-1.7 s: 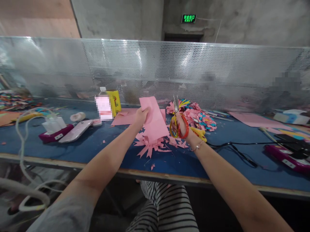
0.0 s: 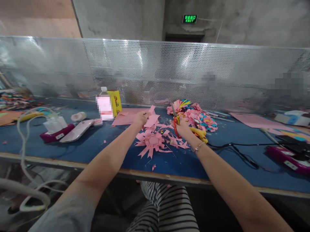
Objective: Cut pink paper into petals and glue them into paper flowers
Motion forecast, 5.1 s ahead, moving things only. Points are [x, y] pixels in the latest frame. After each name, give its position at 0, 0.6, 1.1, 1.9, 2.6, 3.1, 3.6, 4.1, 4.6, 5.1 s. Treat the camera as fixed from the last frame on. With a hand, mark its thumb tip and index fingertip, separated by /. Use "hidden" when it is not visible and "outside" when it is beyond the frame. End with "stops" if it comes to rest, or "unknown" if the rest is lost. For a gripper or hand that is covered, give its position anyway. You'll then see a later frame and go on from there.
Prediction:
red and yellow scissors: [176, 120] [169, 126] [169, 126] [169, 125] [166, 131] [170, 136] stops
narrow pink paper strip: [151, 111] [159, 104] [165, 108] [158, 114] [150, 116] [148, 116] [152, 116] [153, 115] [155, 113] [160, 115]
yellow glue gun: [200, 133] [200, 133] [200, 133] [200, 133] [200, 133] [200, 133] [198, 133] [194, 122] [190, 111] [184, 112]
left hand: [151, 113]/[150, 117] [155, 110]/[154, 113] [160, 114]/[156, 119] [160, 114]/[158, 118] [152, 116]/[152, 112] [151, 112]/[149, 110] [154, 114]/[151, 114] [155, 113]/[152, 113] [152, 117]/[156, 112] [160, 116]/[159, 118]
right hand: [170, 121]/[176, 121] [165, 127]/[170, 129] [164, 128]/[170, 129] [166, 127]/[173, 130] [167, 131]/[170, 135] [176, 128]/[177, 131] [194, 134]/[200, 133] unknown

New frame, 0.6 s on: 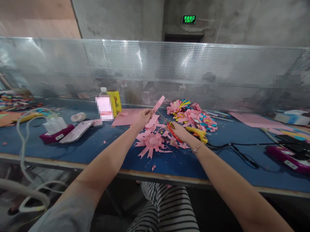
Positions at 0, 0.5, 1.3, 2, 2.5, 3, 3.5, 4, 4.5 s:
red and yellow scissors: [169, 126] [169, 126] [169, 125] [166, 131] [170, 136] stops
narrow pink paper strip: [158, 104] [164, 108] [158, 114] [149, 116] [148, 116] [152, 117] [153, 115] [154, 113] [159, 115]
yellow glue gun: [199, 133] [199, 133] [199, 133] [199, 133] [199, 133] [197, 133] [194, 122] [190, 111] [184, 112]
left hand: [154, 110]/[154, 114] [160, 114]/[156, 119] [160, 114]/[157, 118] [151, 116]/[152, 112] [150, 112]/[149, 110] [154, 114]/[151, 114] [155, 114]/[152, 114] [151, 117]/[155, 112] [160, 117]/[158, 119]
right hand: [164, 128]/[170, 129] [164, 128]/[169, 129] [166, 128]/[172, 130] [167, 131]/[170, 135] [175, 128]/[177, 131] [194, 134]/[200, 133] unknown

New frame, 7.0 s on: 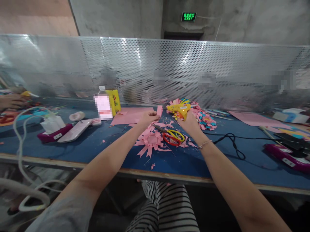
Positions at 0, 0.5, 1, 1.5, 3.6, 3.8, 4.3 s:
narrow pink paper strip: [159, 112] [161, 114] [160, 113] [161, 113] [161, 112] [166, 114] [168, 116]
yellow glue gun: [180, 110] [179, 110] [180, 110] [180, 110] [192, 131] stops
left hand: [162, 117]/[159, 117] [160, 118]/[158, 121] [158, 118]/[157, 121] [158, 118]/[157, 122] [162, 117]/[162, 116] [167, 120]/[167, 119] [167, 120]/[168, 119]
right hand: [179, 118]/[182, 112] [179, 118]/[181, 111] [179, 118]/[181, 112] [180, 119]/[181, 112] [177, 118]/[179, 115] [170, 118]/[172, 115] [169, 118]/[172, 122]

